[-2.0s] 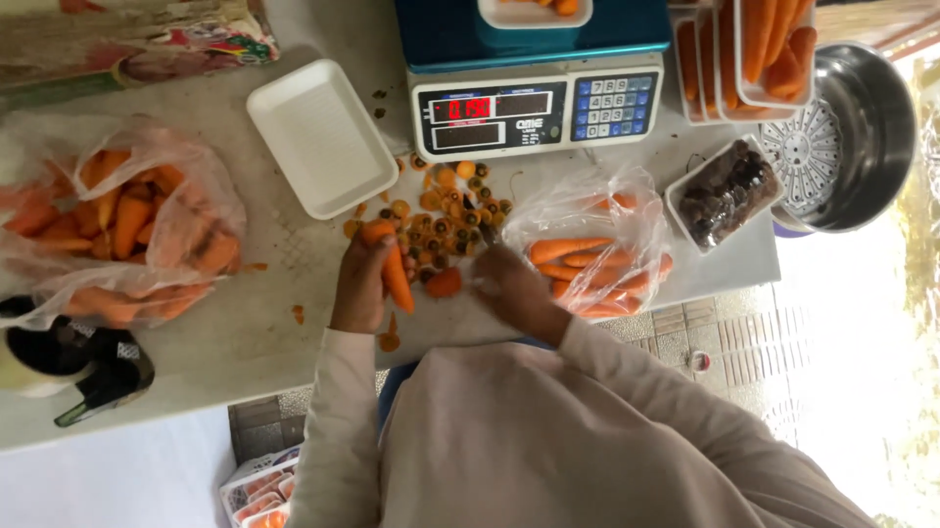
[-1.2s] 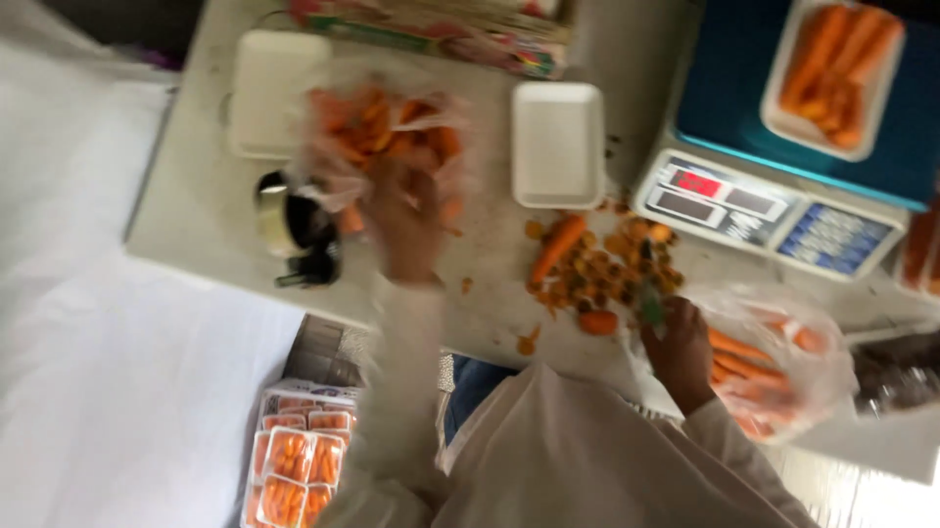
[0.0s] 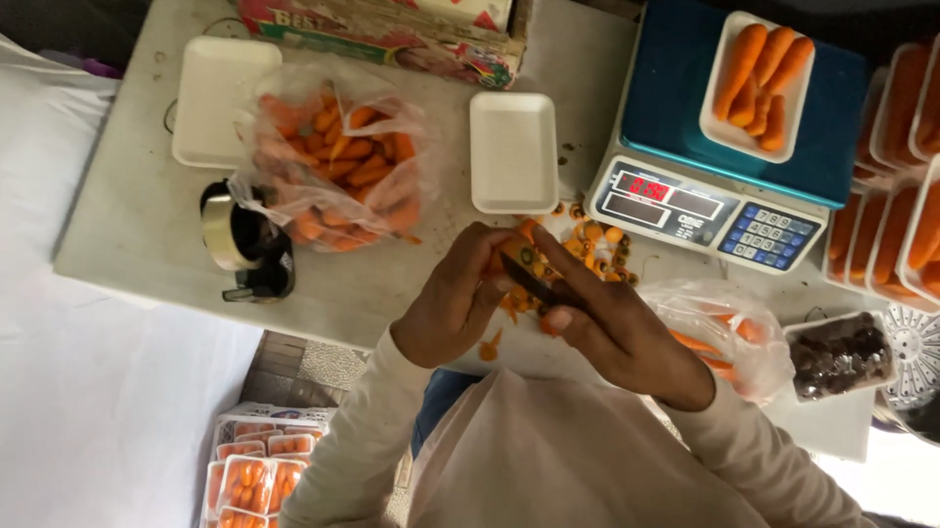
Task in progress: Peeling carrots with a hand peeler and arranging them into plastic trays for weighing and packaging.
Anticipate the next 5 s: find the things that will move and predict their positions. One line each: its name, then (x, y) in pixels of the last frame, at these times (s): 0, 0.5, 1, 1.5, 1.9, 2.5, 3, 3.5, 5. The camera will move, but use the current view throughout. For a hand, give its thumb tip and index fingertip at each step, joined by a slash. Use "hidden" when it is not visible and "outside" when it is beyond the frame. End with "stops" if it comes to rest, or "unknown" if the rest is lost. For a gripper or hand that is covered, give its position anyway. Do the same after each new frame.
green-handled knife: (540, 289) (560, 294) (593, 259) (592, 284) (597, 282) (604, 278) stops
short tapered carrot: (514, 258) (543, 269) (554, 255) (571, 230) (603, 260) (837, 101) (783, 119) (800, 107) (796, 113)
small tapered carrot: (774, 125) (774, 125) (774, 125) (774, 125) (774, 125) (774, 125) hidden hidden (755, 99)
left hand: (511, 273)/(526, 228) (537, 284)/(548, 240) (547, 271)/(560, 231) (542, 214)/(562, 189) (581, 258)/(576, 242) (666, 227)/(662, 225) (735, 134)/(769, 74) (744, 91)/(757, 54) (771, 136)/(747, 87)
right hand: (562, 307)/(536, 230) (574, 308)/(549, 237) (608, 266)/(578, 216) (613, 291)/(609, 266) (612, 290)/(608, 254) (843, 93)/(819, 87) (791, 116)/(786, 114) (808, 81)/(810, 99) (768, 72)/(773, 72)

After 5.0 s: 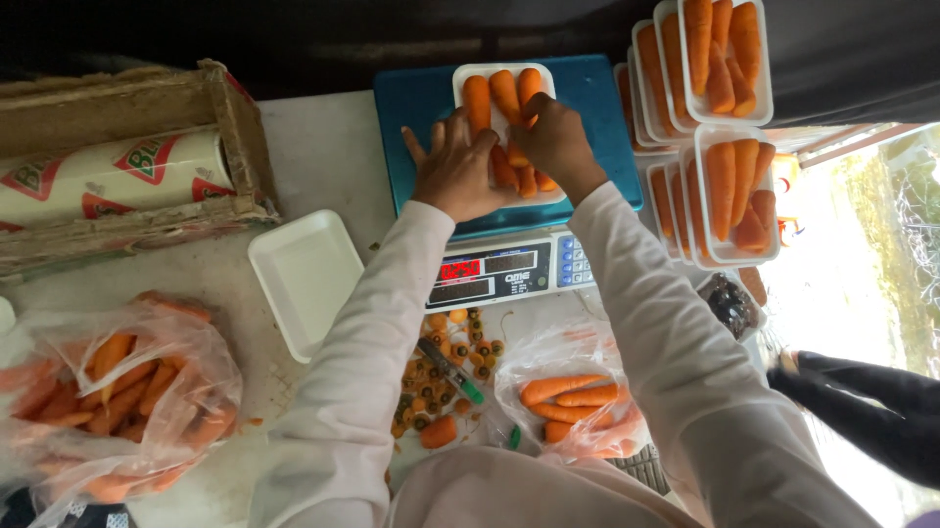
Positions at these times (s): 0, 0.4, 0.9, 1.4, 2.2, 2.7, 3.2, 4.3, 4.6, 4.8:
short tapered carrot: (545, 176) (545, 176) (545, 151) (544, 149) (547, 155) (547, 155) (549, 153) stops
left hand: (535, 195)/(497, 152) (504, 94)/(495, 88) (522, 103)/(512, 81) (502, 151)/(512, 133) (315, 377)/(289, 419) (331, 431)/(309, 481) (345, 424)/(321, 475) (445, 219)/(430, 228) (517, 74)/(494, 78) (521, 82)/(498, 72)
right hand: (514, 124)/(522, 117) (535, 136)/(549, 152) (538, 145)/(548, 149) (537, 146)/(545, 140) (582, 197)/(582, 195) (532, 183)/(545, 178) (547, 177)/(560, 171) (556, 91)/(563, 102) (547, 98)/(547, 97) (547, 99)/(543, 97)

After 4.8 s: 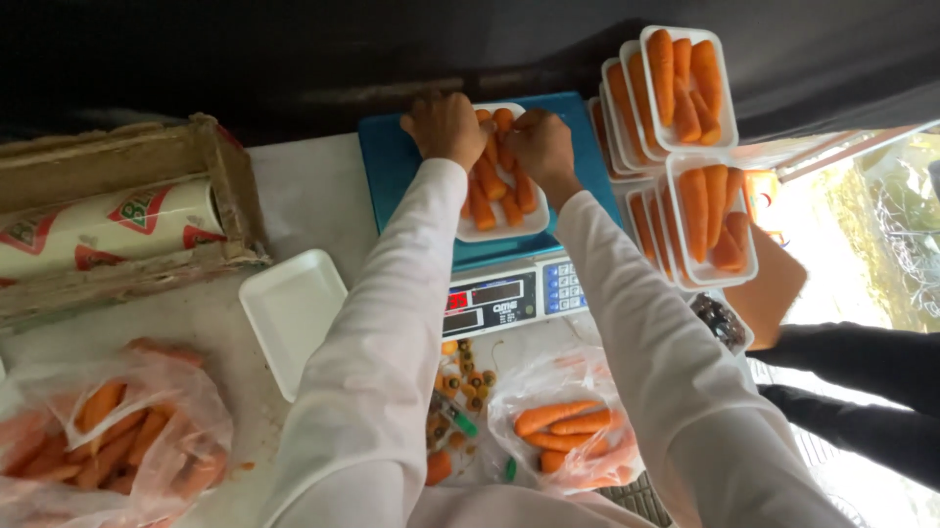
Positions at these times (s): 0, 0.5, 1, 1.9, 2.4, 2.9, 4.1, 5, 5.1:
small tapered carrot: (491, 179) (495, 189) (500, 204) (490, 196) stops
left hand: (489, 120)/(467, 112) (508, 182)/(493, 152) (503, 215)/(506, 190) (501, 219)/(487, 184) (502, 228)/(494, 193) (498, 223)/(495, 190) (476, 224)/(466, 189) (497, 222)/(468, 185) (499, 222)/(468, 188)
right hand: (514, 134)/(511, 132) (525, 179)/(534, 177) (531, 197)/(527, 180) (517, 218)/(517, 182) (517, 214)/(515, 181) (511, 213)/(509, 186) (525, 210)/(522, 174) (522, 199)/(521, 177) (527, 187)/(524, 175)

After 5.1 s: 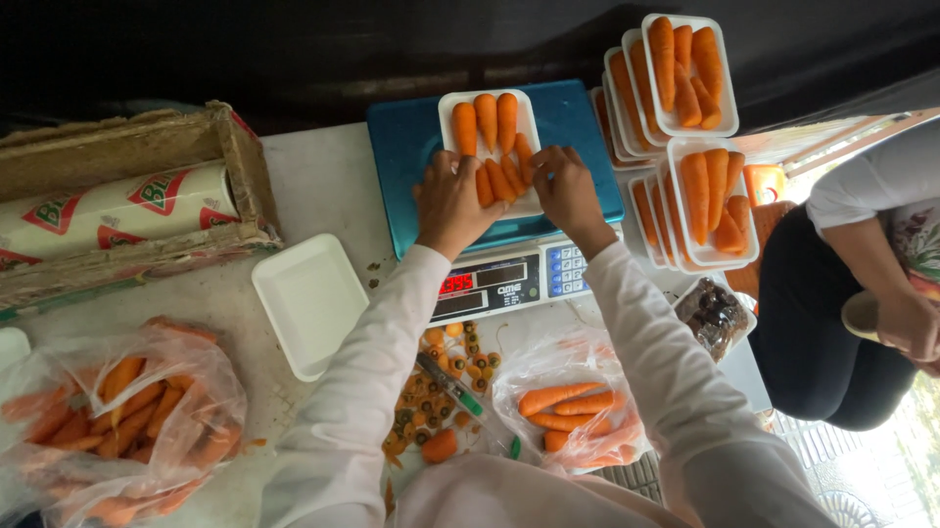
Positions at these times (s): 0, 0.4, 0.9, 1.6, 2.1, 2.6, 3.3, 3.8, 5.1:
long trimmed carrot: hidden hidden hidden (360, 404) (360, 404) (360, 404) (453, 448) (612, 284) (576, 172)
left hand: (508, 204)/(478, 170) (511, 204)/(475, 173) (492, 207)/(477, 167) (361, 285)/(344, 300) (343, 424)/(327, 466) (346, 433)/(334, 466) (448, 446)/(445, 418) (537, 169)/(547, 161) (509, 185)/(507, 172)
right hand: (535, 171)/(533, 159) (528, 175)/(539, 168) (526, 195)/(525, 166) (580, 226)/(581, 208) (566, 227)/(558, 225) (553, 266)/(549, 274) (513, 440)/(489, 389) (627, 296)/(590, 281) (574, 196)/(574, 189)

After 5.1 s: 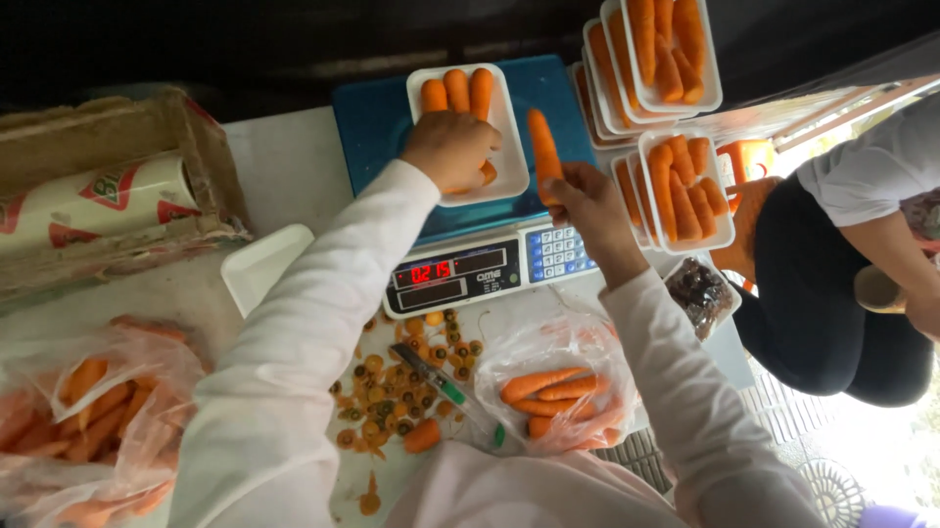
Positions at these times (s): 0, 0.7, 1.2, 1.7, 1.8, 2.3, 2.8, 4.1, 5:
long trimmed carrot: (545, 157) (499, 139) (495, 148) stops
short tapered carrot: hidden (427, 96) (518, 118) (525, 139) (526, 143) (531, 160) (526, 139) hidden (652, 246)
small thin carrot: hidden (377, 164) (451, 143) (431, 163) (427, 166) (409, 183) hidden (459, 155) (449, 164)
small tapered carrot: (485, 172) (400, 131) (472, 95) hidden hidden hidden (466, 122) hidden (658, 185)
left hand: (482, 170)/(480, 157) (423, 110)/(430, 80) (482, 78)/(470, 81) (461, 176)/(458, 163) (462, 175)/(463, 157) (445, 109)/(429, 138) (452, 129)/(449, 106) (445, 151)/(431, 149) (136, 285)/(122, 350)
right hand: (548, 181)/(549, 174) (495, 176)/(509, 145) (506, 112)/(507, 87) (494, 166)/(516, 146) (495, 167)/(515, 147) (534, 140)/(516, 117) (518, 115)/(513, 123) (515, 153)/(509, 144) (662, 190)/(656, 190)

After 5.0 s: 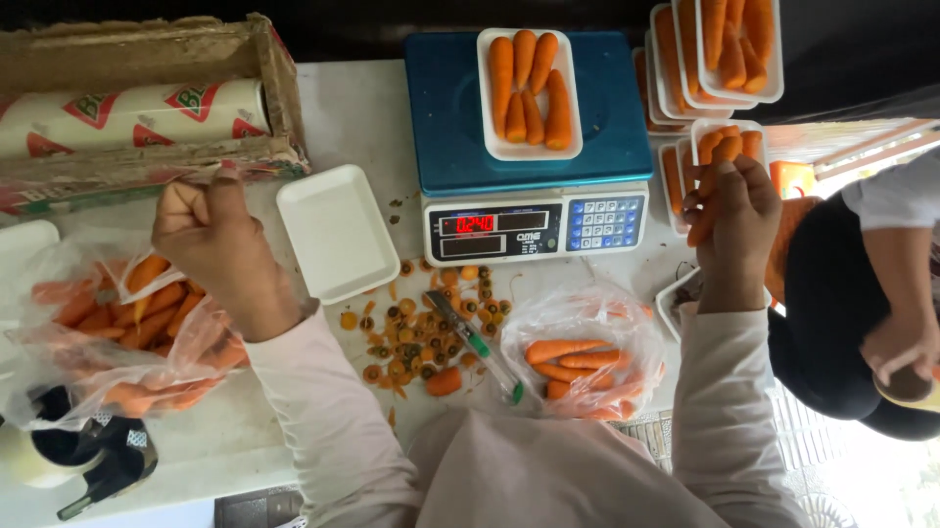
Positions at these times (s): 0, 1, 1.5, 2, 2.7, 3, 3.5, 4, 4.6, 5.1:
white foam tray: (529, 94) (529, 94) (529, 94) (529, 94) (529, 94) (529, 94) (529, 94) (529, 94) (524, 99) (416, 163)
long trimmed carrot: (558, 110) (558, 110) (558, 110) (558, 110) (558, 110) (558, 110) (558, 110) (558, 110) (552, 116) (450, 185)
short tapered carrot: (703, 220) (652, 234) (573, 236) (614, 220) (624, 220) (625, 222) (617, 220) (601, 200) (587, 186) (518, 261)
long slender carrot: (501, 84) (501, 84) (501, 84) (501, 84) (501, 84) (501, 84) (501, 84) (501, 84) (498, 87) (389, 148)
medium tapered carrot: (523, 59) (523, 59) (523, 59) (523, 59) (523, 59) (523, 59) (523, 59) (523, 59) (520, 62) (404, 113)
medium tapered carrot: (543, 62) (543, 62) (543, 62) (543, 62) (543, 62) (543, 62) (543, 62) (543, 62) (540, 63) (429, 113)
small stubby carrot: (533, 119) (533, 119) (533, 119) (533, 119) (533, 119) (533, 119) (533, 119) (533, 119) (521, 126) (407, 211)
small thin carrot: (515, 117) (515, 117) (515, 117) (515, 117) (515, 117) (515, 117) (515, 117) (515, 117) (504, 126) (389, 211)
small tapered carrot: (720, 158) (657, 172) (525, 207) (537, 108) (544, 113) (544, 113) (544, 113) (544, 113) (537, 114) (436, 190)
left hand: (223, 181)/(207, 236) (368, 171)/(353, 188) (535, 215)/(530, 189) (547, 120)/(539, 104) (524, 106)/(515, 107) (371, 167)/(356, 197) (320, 197)/(304, 231) (319, 203)/(304, 236) (272, 276)/(259, 308) (311, 349)/(311, 337)
right hand: (724, 163)/(717, 164) (658, 178)/(670, 143) (543, 227)/(537, 200) (589, 214)/(592, 183) (599, 211)/(603, 183) (599, 211)/(599, 186) (590, 209)/(588, 192) (590, 153)/(585, 147) (577, 147)/(573, 139) (497, 217)/(493, 201)

